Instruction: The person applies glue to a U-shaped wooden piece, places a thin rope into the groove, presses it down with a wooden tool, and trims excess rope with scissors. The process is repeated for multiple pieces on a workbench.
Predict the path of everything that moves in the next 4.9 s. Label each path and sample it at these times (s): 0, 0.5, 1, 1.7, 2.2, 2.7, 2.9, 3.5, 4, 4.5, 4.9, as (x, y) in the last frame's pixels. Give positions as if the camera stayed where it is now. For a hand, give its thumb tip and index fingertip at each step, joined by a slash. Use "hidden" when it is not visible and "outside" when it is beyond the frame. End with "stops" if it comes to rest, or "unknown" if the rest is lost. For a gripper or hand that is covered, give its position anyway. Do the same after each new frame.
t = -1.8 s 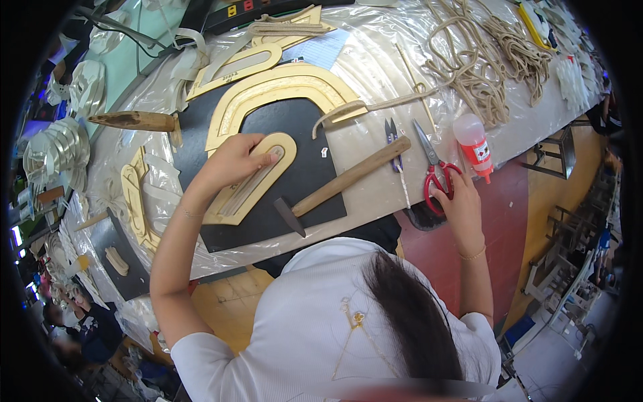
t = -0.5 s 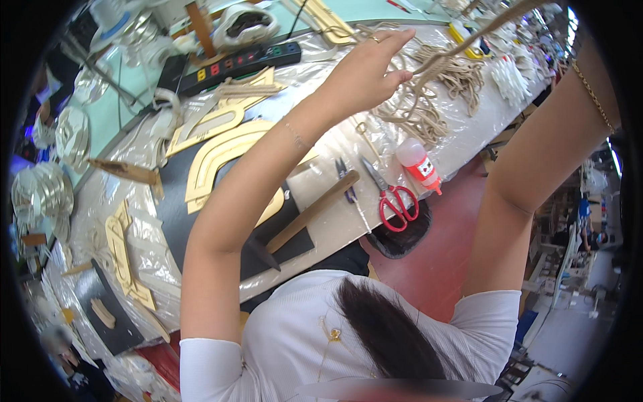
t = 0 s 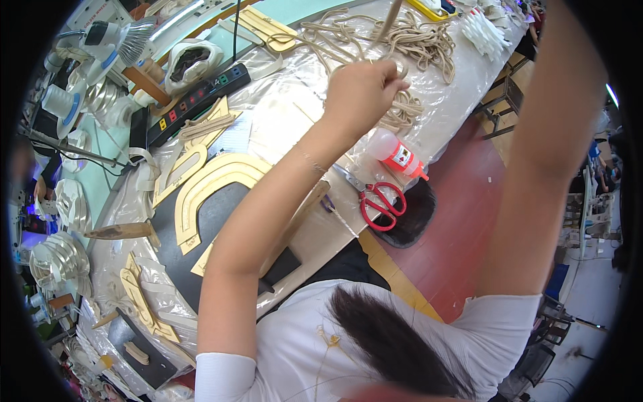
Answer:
oblong wooden slotted template: (201, 263) (201, 263) (201, 263) (201, 263) (220, 250) (228, 245) stops
long beige rope: (387, 65) (350, 86) (288, 138) (279, 142) (294, 136) (302, 131) (302, 130) (303, 128) (313, 116) (315, 111) (317, 109)
oblong coiled rope piece: hidden hidden (188, 279) (188, 279) (205, 268) (214, 263) (214, 262) (215, 260) (220, 253) stops
left hand: (403, 85)/(390, 78) (326, 140)/(314, 147) (218, 287)/(187, 272) (215, 292)/(206, 281) (229, 284)/(217, 278) (242, 283)/(228, 270) (244, 283)/(228, 267) (246, 281)/(229, 265) (252, 276)/(234, 254) (250, 274)/(242, 249) (250, 273)/(241, 249)

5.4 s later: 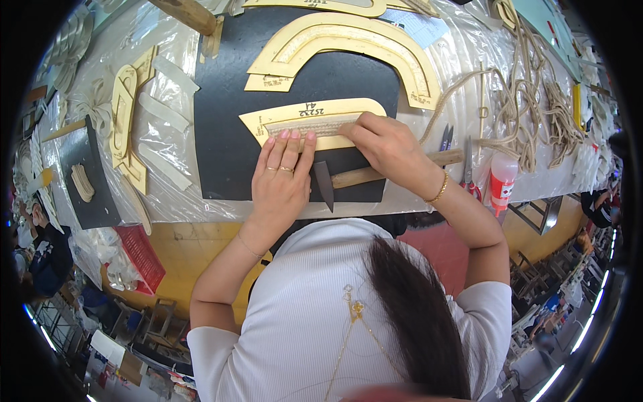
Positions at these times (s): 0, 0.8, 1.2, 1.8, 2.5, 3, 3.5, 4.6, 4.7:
oblong wooden slotted template: (312, 124) (312, 124) (312, 125) (313, 124) (312, 126) (311, 127) (334, 85) (342, 76) (345, 76)
oblong coiled rope piece: (312, 127) (313, 126) (315, 126) (316, 125) (316, 128) (314, 130) (334, 88) (343, 68) (349, 66)
left hand: (300, 168)/(312, 133) (336, 164)/(337, 130) (336, 161)/(337, 129) (364, 159)/(359, 125) (360, 162)/(363, 130) (361, 163)/(363, 128) (342, 156)/(348, 139) (315, 143)/(327, 122) (311, 141)/(324, 120)
right hand: (356, 142)/(347, 133) (373, 144)/(348, 129) (393, 141)/(367, 128) (385, 140)/(371, 124) (377, 128)/(384, 121) (374, 119)/(374, 112) (355, 146)/(362, 140) (335, 125)/(336, 115) (332, 125)/(334, 116)

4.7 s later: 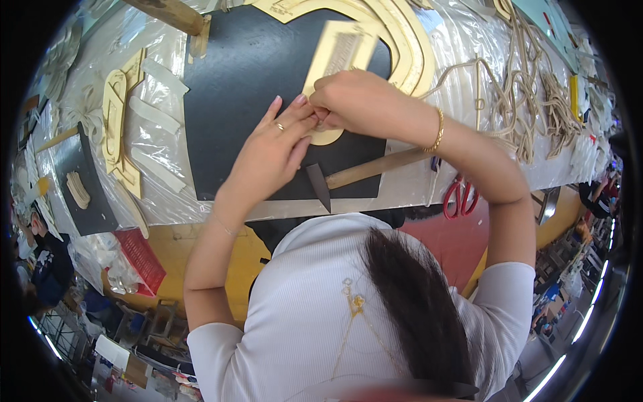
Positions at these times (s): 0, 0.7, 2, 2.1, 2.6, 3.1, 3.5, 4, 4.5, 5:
oblong wooden slotted template: (337, 70) (316, 98) (316, 94) (316, 94) (312, 96) (316, 95) (320, 96) (320, 101) stops
wooden-handled hammer: (374, 168) (374, 168) (374, 168) (374, 168) (374, 168) (374, 168) (374, 168) (381, 162) (418, 118) (418, 116)
oblong coiled rope piece: (341, 60) (304, 110) (316, 98) (316, 97) (314, 98) (318, 95) (317, 98) (314, 104) stops
left hand: (304, 138)/(316, 116) (285, 153)/(286, 124) (341, 143)/(318, 106) (340, 140)/(318, 104) (349, 132)/(331, 97) (356, 131)/(335, 94) (359, 116)/(351, 79) (286, 144)/(266, 109) (287, 150)/(282, 125) (286, 152)/(281, 129)
right hand: (325, 121)/(326, 111) (315, 111)/(320, 104) (345, 89)/(352, 84) (347, 88)/(352, 84) (352, 85)/(365, 79) (367, 76)/(370, 70) (365, 70)/(362, 44) (342, 193)/(336, 173) (385, 99)/(375, 68) (369, 111)/(360, 74)

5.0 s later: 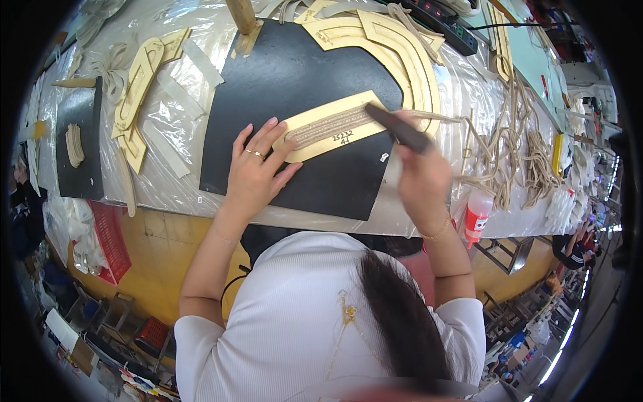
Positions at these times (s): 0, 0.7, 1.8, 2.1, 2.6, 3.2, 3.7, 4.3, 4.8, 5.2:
wooden-handled hammer: (417, 153) (374, 161) (357, 155) (362, 153) (381, 150) (393, 145) (412, 159) (421, 155) (402, 162) (413, 156)
left hand: (292, 165)/(295, 142) (294, 162)/(285, 135) (294, 163)/(283, 133) (294, 163)/(292, 142) (305, 149)/(294, 120) stops
right hand: (378, 141)/(380, 108) (336, 155)/(325, 124) (324, 147)/(309, 115) (334, 142)/(325, 108) (344, 140)/(340, 108) (358, 132)/(358, 102) (377, 126)/(380, 97) (397, 121)/(402, 96) (378, 134)/(378, 103) (388, 138)/(392, 111)

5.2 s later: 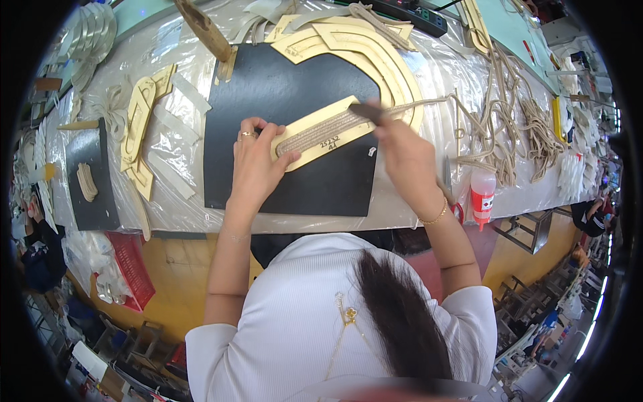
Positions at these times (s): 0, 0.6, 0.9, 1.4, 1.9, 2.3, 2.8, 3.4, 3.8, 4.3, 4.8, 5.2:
oblong wooden slotted template: (323, 133) (317, 135) (313, 136) (313, 136) (310, 137) (309, 137) (320, 134) (334, 129) (329, 135) (332, 132) (352, 136) (373, 132)
wooden-handled hammer: (402, 146) (397, 146) (374, 157) (360, 166) (343, 171) (346, 162) (382, 156) (381, 162) (373, 184) stops
left hand: (295, 155)/(280, 130) (290, 157)/(276, 132) (283, 159)/(271, 136) (278, 155)/(271, 135) (263, 152)/(265, 133) (264, 158)/(255, 140) (303, 149)/(290, 127) (306, 144)/(301, 124) (282, 158)/(267, 136) (287, 153)/(273, 140) (305, 138)/(292, 131) (299, 150)/(291, 137)
right hand: (371, 133)/(368, 105) (363, 138)/(360, 107) (340, 152)/(332, 121) (320, 165)/(301, 136) (304, 172)/(283, 147) (307, 156)/(296, 127) (350, 138)/(348, 105) (350, 164)/(352, 138) (305, 202)/(310, 173) (301, 195)/(306, 165) (294, 196)/(301, 165) (338, 196)/(344, 173)

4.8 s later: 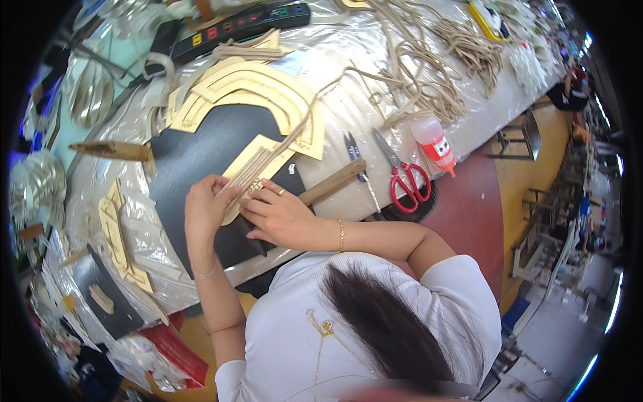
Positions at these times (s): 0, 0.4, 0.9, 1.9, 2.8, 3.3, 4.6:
red-handled scissors: (403, 173) (403, 173) (402, 168) (343, 202) (335, 204) (392, 163) (372, 191)
glue bottle with red label: (434, 144) (434, 144) (434, 144) (434, 144) (434, 144) (434, 144) (370, 120)
oblong coiled rope piece: (248, 174) (239, 188) (261, 204) (253, 227) (248, 231) (236, 225) (274, 245)
left hand: (237, 187)/(227, 185) (229, 203)/(220, 195) (271, 205)/(264, 190) (287, 191)/(290, 193) (281, 196)/(282, 196) (258, 193)/(259, 193) (294, 223)/(291, 209)
right hand: (254, 239)/(245, 211) (284, 223)/(276, 201) (419, 193)/(413, 163) (365, 248)/(318, 173) (337, 225)/(311, 187) (382, 184)/(390, 142) (436, 158)/(333, 80)

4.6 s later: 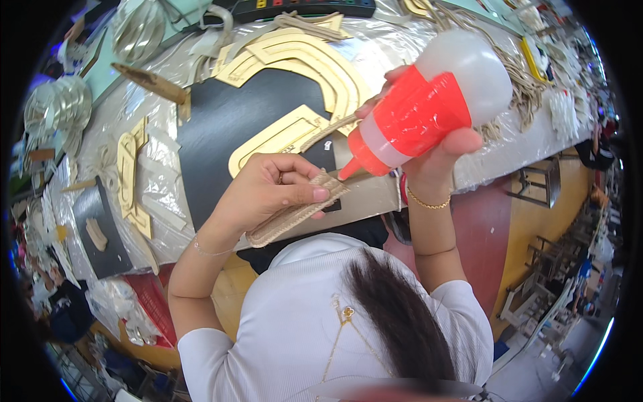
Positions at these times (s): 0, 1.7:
glue bottle with red label: (430, 104) (448, 105)
left hand: (323, 193)/(321, 180) (157, 200)/(149, 196)
right hand: (482, 151)/(395, 67) (495, 112)/(430, 74)

